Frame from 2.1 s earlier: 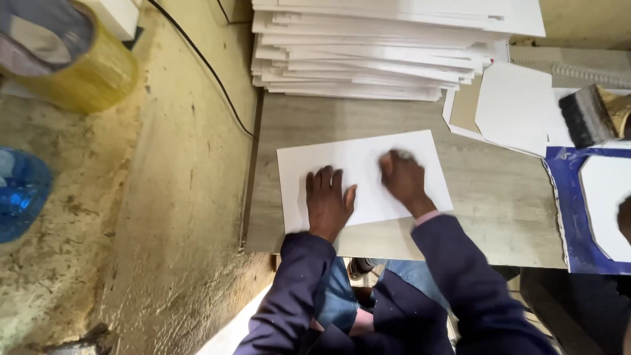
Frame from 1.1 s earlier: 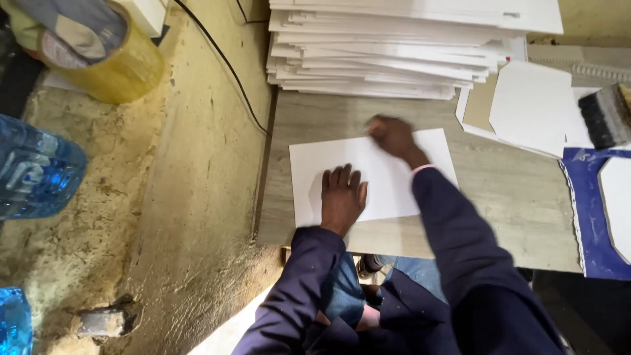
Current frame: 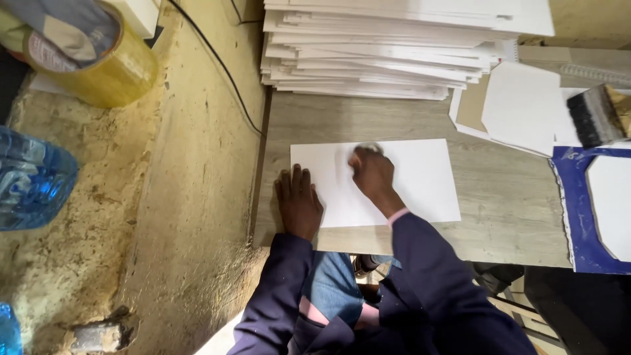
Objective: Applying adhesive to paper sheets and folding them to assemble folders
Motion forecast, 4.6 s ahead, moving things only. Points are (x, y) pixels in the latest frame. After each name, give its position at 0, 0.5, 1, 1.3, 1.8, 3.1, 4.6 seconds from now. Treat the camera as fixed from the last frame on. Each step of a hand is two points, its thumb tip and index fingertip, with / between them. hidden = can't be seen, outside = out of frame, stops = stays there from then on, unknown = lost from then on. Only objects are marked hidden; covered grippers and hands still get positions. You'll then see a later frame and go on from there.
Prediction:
small white cloth: (368, 150) (336, 187) (355, 178) (436, 171) (439, 143) (425, 169) (407, 175)
right hand: (353, 162)/(356, 163) (321, 207)/(326, 208) (341, 184)/(346, 192) (419, 167)/(426, 172) (423, 145)/(431, 149) (415, 181)/(415, 184) (393, 192)/(395, 191)

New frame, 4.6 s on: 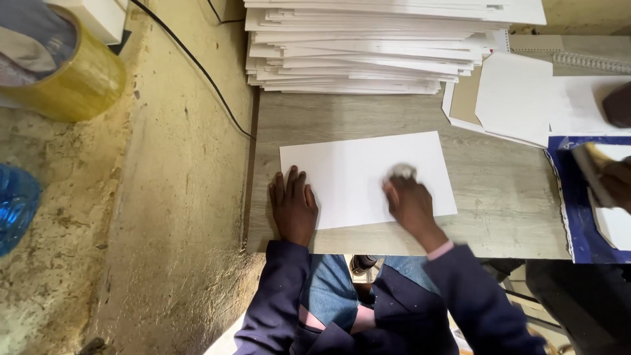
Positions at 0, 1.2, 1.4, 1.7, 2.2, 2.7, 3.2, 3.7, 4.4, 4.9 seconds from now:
white paper-covered cardboard folder: (367, 181) (367, 181) (368, 180) (367, 180) (366, 180) (364, 183) (368, 185) (383, 195) (515, 63) outside
small white cloth: (401, 173) (374, 124) (380, 163) (360, 170) (450, 138) (318, 187) (314, 197) (321, 211) (291, 202) (292, 203)
left hand: (307, 185)/(303, 174) (307, 187)/(306, 175) (308, 186)/(305, 175) (310, 187)/(307, 174) (307, 187)/(305, 177) (301, 187)/(303, 179) (303, 211)/(309, 200) (307, 231)/(316, 215) (277, 214)/(280, 199) (277, 212)/(282, 201)
right hand: (388, 190)/(390, 189) (362, 140)/(359, 141) (367, 181)/(368, 183) (353, 191)/(353, 191) (431, 139)/(440, 139) (312, 208)/(308, 206) (330, 262)/(340, 217) (329, 277)/(339, 226) outside (462, 40)/(446, 74)

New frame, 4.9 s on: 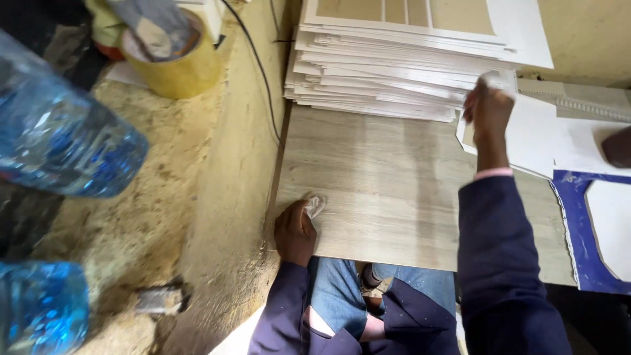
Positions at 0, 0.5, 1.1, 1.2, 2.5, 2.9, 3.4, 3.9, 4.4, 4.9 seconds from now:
white paper-covered cardboard folder: (518, 133) (506, 132) (507, 145) (505, 161) (394, 254) (387, 249) (378, 249) (384, 250) (390, 223) (385, 221)
small white cloth: (314, 206) (316, 204) (316, 203) (327, 202) (388, 167) (388, 167) (384, 162) (380, 126) stops
left hand: (302, 212)/(307, 202) (306, 210)/(312, 202) (306, 211)/(312, 202) (315, 207)/(324, 195) (364, 254)/(363, 230) (306, 257)/(306, 233) (386, 190)/(374, 198) (404, 210)/(386, 189) (334, 180)/(326, 177) (372, 190)/(369, 173)
right hand: (480, 74)/(464, 102) (531, 148)/(561, 155) (529, 181)/(525, 191) (527, 201)/(524, 215) (459, 231)/(429, 222) (494, 213)/(442, 214) (442, 202)/(436, 204) (444, 209)/(439, 205) (452, 192)/(449, 181) (380, 198)/(394, 173)

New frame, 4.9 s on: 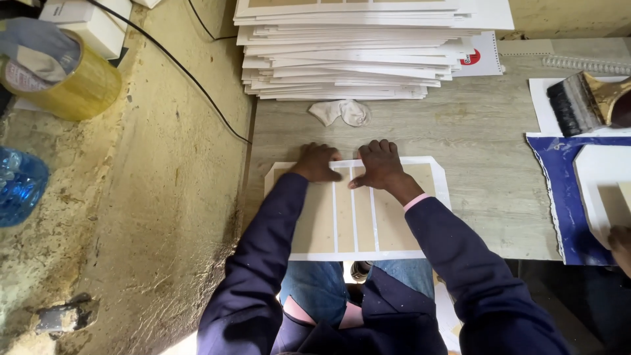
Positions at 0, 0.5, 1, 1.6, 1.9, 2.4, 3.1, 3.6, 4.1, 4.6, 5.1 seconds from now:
white paper-covered cardboard folder: (355, 209) (356, 214) (356, 212) (353, 212) (352, 213) (353, 212) (352, 215) (351, 217) (347, 236) (360, 222) (417, 172)
small white cloth: (339, 112) (339, 112) (339, 112) (339, 112) (339, 112) (315, 121) (359, 153) (271, 157) (311, 115) stops
left hand: (340, 179)/(338, 162) (350, 198)/(349, 167) (339, 192)/(347, 180) (315, 184)/(316, 176) (308, 182)/(308, 164) (307, 181)/(308, 170) (305, 183)/(305, 175) (320, 199)/(309, 215) (286, 245)/(278, 263) (329, 225)/(307, 196) (331, 215)/(330, 215)
right hand: (349, 187)/(362, 159) (355, 184)/(356, 175) (354, 187)/(373, 165) (378, 186)/(399, 161) (379, 187)/(395, 168) (324, 139)/(319, 120) (372, 170)/(372, 167) (289, 158)/(285, 159) (364, 186)/(362, 183) (329, 193)/(322, 192) (462, 91)/(464, 78)

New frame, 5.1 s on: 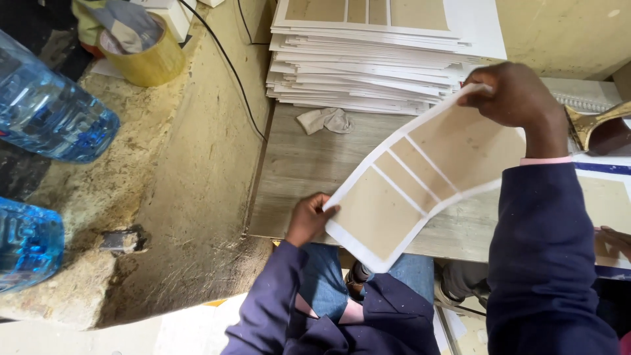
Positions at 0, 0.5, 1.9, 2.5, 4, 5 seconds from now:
white paper-covered cardboard folder: (419, 170) (360, 190) (358, 192) (359, 191) (354, 193) (350, 266)
small white cloth: (324, 120) (324, 120) (324, 120) (324, 120) (326, 145) (359, 121)
left hand: (338, 207)/(337, 208) (317, 156)/(314, 152) (336, 169)/(330, 154) (324, 169)/(319, 151) (322, 170)/(319, 163) (297, 231)/(287, 225)
right hand: (461, 100)/(463, 91) (387, 162)/(395, 154) (364, 171)/(381, 165) (372, 173)/(401, 167) (330, 154)/(333, 151) (371, 199)/(374, 207)

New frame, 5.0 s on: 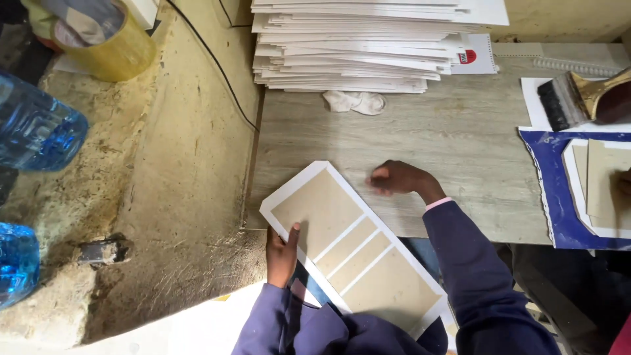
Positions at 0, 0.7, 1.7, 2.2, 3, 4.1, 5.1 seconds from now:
white paper-covered cardboard folder: (353, 254) (359, 218) (363, 218) (367, 220) (361, 215) (366, 214) (366, 218)
small white cloth: (354, 103) (354, 103) (354, 103) (354, 103) (354, 103) (354, 103) (399, 118)
left hand: (297, 222)/(286, 217) (312, 143)/(313, 139) (319, 142)/(321, 141) (319, 149)/(320, 145) (322, 141)/(320, 140) (340, 157)/(343, 146) (335, 158)/(338, 152)
right hand: (372, 185)/(375, 192) (391, 135)/(390, 132) (403, 138)/(403, 139) (408, 139)/(410, 142) (380, 145)/(380, 130) (354, 157)/(381, 140) (423, 136)/(417, 124)

